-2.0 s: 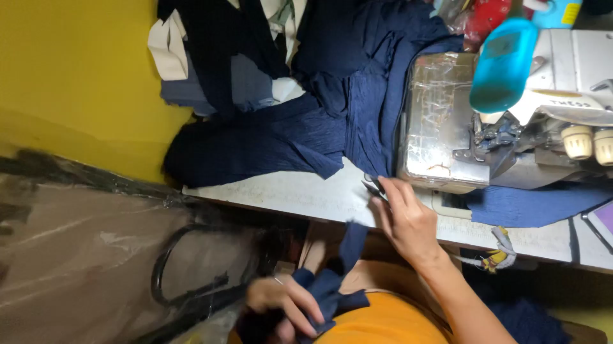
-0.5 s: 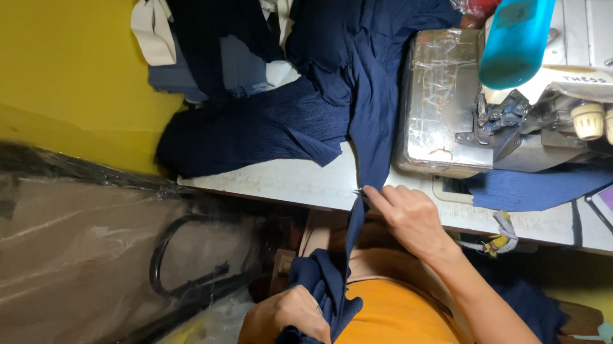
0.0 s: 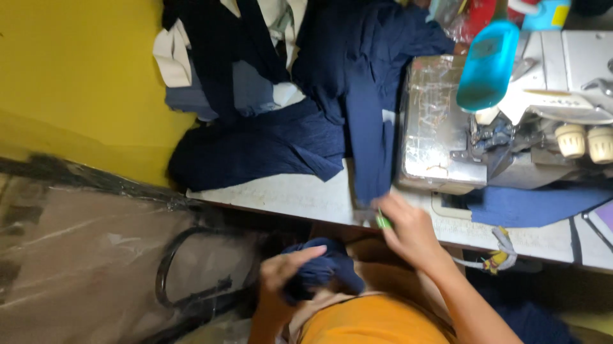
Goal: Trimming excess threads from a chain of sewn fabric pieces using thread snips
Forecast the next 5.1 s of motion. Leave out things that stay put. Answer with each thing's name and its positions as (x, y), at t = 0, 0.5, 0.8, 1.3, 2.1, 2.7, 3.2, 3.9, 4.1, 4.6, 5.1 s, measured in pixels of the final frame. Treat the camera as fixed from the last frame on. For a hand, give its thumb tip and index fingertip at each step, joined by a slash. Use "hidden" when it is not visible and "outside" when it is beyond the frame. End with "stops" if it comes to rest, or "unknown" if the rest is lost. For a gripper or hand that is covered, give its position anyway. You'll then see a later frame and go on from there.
green-handled thread snips: (380, 219) (402, 225) (376, 199) (354, 183) (397, 224) (377, 199) (372, 317) (348, 196) (340, 194) (339, 186) (420, 337)
bunch of navy sewn pieces: (319, 272) (358, 310) (351, 312) (323, 286) (346, 308) (337, 296) (319, 300) (334, 307) (328, 302) (279, 275) (340, 279)
chain of navy sewn pieces: (369, 72) (349, 87) (349, 88) (355, 74) (354, 86) (357, 81) (357, 82) (344, 85) (344, 78) (358, 76) (356, 78)
left hand: (323, 278)/(321, 253) outside outside (316, 290)/(304, 286) (333, 338)/outside (323, 336)/outside (325, 281)/(331, 311) outside outside (305, 331)/(301, 323) (339, 343)/outside
right hand: (385, 221)/(374, 211) (386, 244)/(393, 203) (385, 203)/(378, 192) (354, 191)/(361, 166) (390, 248)/(397, 211) (377, 212)/(382, 193) (365, 273)/(359, 278) (363, 193)/(354, 189) (353, 194)/(344, 187) (345, 195)/(351, 190) (383, 327)/(375, 320)

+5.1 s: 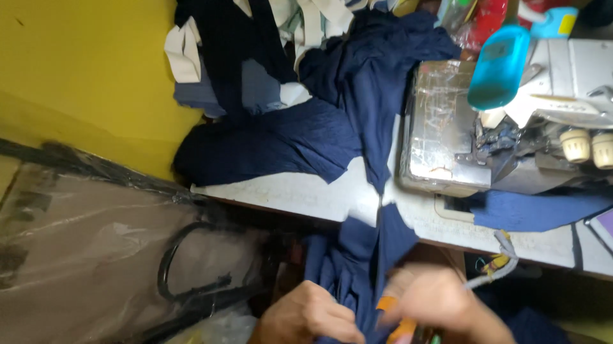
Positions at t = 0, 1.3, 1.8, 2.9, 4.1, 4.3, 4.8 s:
green-handled thread snips: (431, 337) (384, 213) (394, 268) (335, 181) (399, 184) (388, 304) (383, 191)
bunch of navy sewn pieces: (350, 277) (338, 283) (327, 273) (342, 293) (327, 288) (331, 296) (337, 288)
chain of navy sewn pieces: (374, 76) (371, 81) (375, 78) (347, 81) (366, 73) (369, 79) (366, 74)
left hand: (349, 341)/(352, 343) (319, 317)/(317, 340) (338, 286)/(352, 256) outside (306, 316)/(337, 306) (340, 300)/(346, 269) outside
right hand: (393, 326)/(384, 319) (394, 219)/(389, 207) (403, 266)/(374, 268) (349, 186)/(342, 173) (392, 186)/(390, 181) (382, 279)/(380, 287) (392, 196)/(391, 183)

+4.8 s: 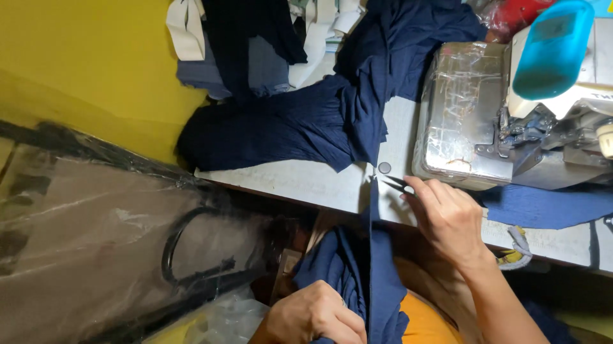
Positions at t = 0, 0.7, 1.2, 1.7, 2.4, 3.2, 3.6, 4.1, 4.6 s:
green-handled thread snips: (399, 185) (370, 174) (366, 146) (385, 146) (449, 240) (380, 173) (371, 155) (411, 258) (373, 169)
bunch of navy sewn pieces: (350, 287) (354, 284) (347, 288) (349, 279) (363, 280) (352, 280) (324, 267) (345, 268) (351, 281)
chain of navy sewn pieces: (388, 57) (395, 51) (400, 53) (405, 43) (408, 55) (400, 54) (404, 53) (407, 49) (404, 43)
left hand: outside (316, 332)/(349, 319) (268, 332)/(327, 333) (289, 320)/(324, 318) (421, 298)/(436, 306) (322, 318)/(330, 333) (303, 302)/(327, 301) (331, 303)/(328, 308) (309, 302)/(336, 318)
right hand: (408, 191)/(408, 177) (358, 183)/(382, 145) (386, 158)/(389, 125) (381, 143)/(373, 131) (400, 246)/(396, 227) (374, 184)/(382, 161) (381, 166)/(379, 153) (386, 278)/(390, 235) (390, 175)/(381, 164)

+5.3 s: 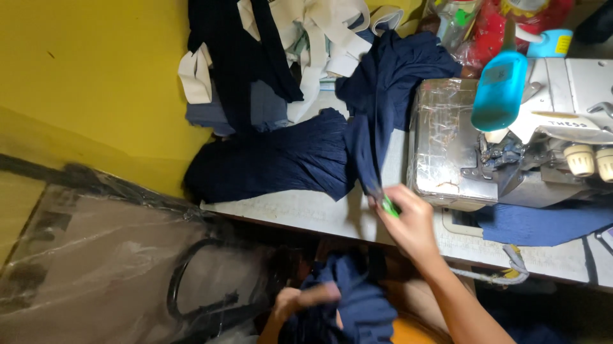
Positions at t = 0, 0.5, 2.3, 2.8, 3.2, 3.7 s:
green-handled thread snips: (385, 204) (408, 221) (410, 213) (382, 193) (376, 201) (362, 180)
bunch of navy sewn pieces: (343, 301) (349, 308) hidden (343, 294) (330, 300) (322, 299)
chain of navy sewn pieces: (388, 86) (386, 96) hidden (384, 113) stops
left hand: (327, 306)/(334, 294) outside unknown
right hand: (371, 205)/(372, 204) (391, 248)/(398, 201) (401, 224)/(413, 199) (385, 203)/(387, 189) (359, 205)/(383, 179) (373, 187)/(377, 168)

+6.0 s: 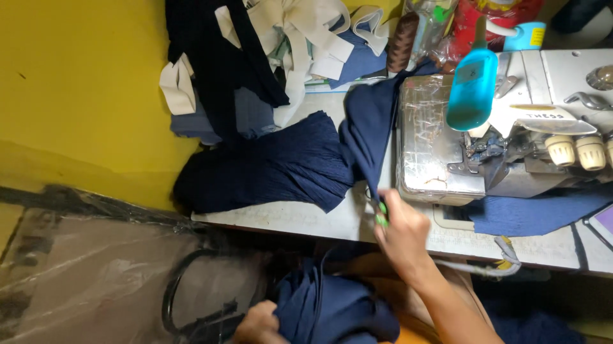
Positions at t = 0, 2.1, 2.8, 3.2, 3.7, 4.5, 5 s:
green-handled thread snips: (379, 211) (389, 218) (519, 294) outside outside (537, 218) (550, 229)
bunch of navy sewn pieces: (330, 306) (328, 292) (416, 292) outside outside outside outside
chain of navy sewn pieces: (369, 124) (374, 141) hidden hidden hidden hidden hidden
left hand: outside outside/(319, 326) (342, 317)/(356, 294) outside outside (484, 320)/(493, 314) (334, 250)/(346, 240)
right hand: (382, 214)/(377, 199) (395, 222)/(386, 200) (522, 299)/(527, 269) outside outside (553, 234)/(570, 217) (487, 226)/(495, 217)

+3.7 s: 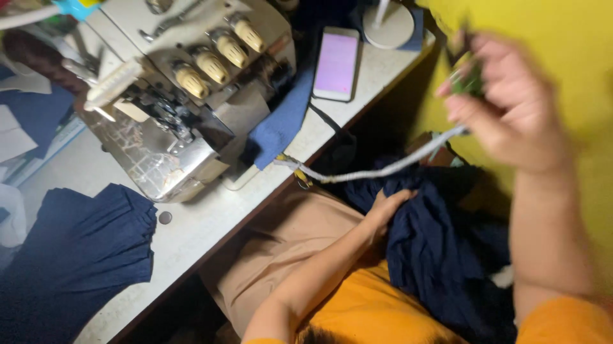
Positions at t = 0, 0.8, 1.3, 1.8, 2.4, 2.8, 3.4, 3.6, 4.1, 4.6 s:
green-handled thread snips: (465, 75) (297, 123) (309, 123) stops
bunch of navy sewn pieces: (436, 239) (386, 192) stops
stack of navy fabric panels: (72, 258) (72, 258) (72, 258) (63, 284) (33, 288) (17, 302) (37, 239) stops
left hand: (417, 195)/(407, 190) (321, 228)/(326, 216) (140, 322)/(138, 306) (66, 268)/(63, 255) (13, 216)/(8, 224) (47, 194)/(22, 191) (94, 197)/(99, 193) (94, 199)/(95, 197) (103, 219)/(112, 210) (106, 223)/(118, 216)
right hand: (447, 103)/(467, 38) (292, 136)/(286, 117) (233, 180)/(231, 169) (235, 170)/(232, 169) (236, 168)/(233, 166) (248, 160)/(242, 152) (406, 184)/(405, 179) (399, 183)/(400, 179) (393, 167)/(399, 168) (413, 167)/(415, 167)

